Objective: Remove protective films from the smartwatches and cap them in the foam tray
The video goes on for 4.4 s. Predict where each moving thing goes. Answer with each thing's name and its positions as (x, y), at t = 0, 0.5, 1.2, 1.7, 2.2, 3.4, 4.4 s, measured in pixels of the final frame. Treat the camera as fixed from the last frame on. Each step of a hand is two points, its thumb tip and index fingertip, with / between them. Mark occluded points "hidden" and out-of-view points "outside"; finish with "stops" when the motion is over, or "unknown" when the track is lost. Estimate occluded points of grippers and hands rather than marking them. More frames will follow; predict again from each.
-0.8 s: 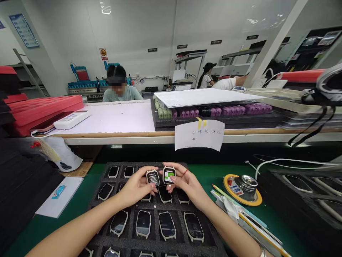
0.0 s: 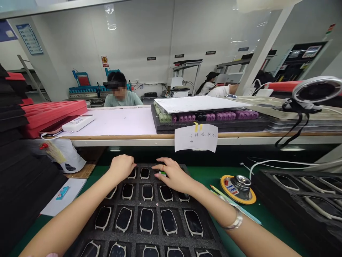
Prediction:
white-cased smartwatch: (131, 173) (135, 172) (142, 178) (140, 181) (140, 181) (139, 182) (145, 179)
white-cased smartwatch: (145, 173) (144, 172) (154, 176) (153, 180) (153, 182) (153, 181) (159, 177)
left hand: (139, 165)/(137, 162) (138, 173)/(133, 172) (148, 179)/(149, 174) (147, 181)/(147, 177) (147, 179)/(146, 178) (146, 181)/(146, 179) (149, 183)/(150, 171)
right hand: (157, 174)/(153, 168) (143, 173)/(144, 172) (157, 177)/(153, 168) (158, 180)/(152, 171) (157, 182)/(150, 174) (158, 182)/(150, 170) (159, 179)/(155, 166)

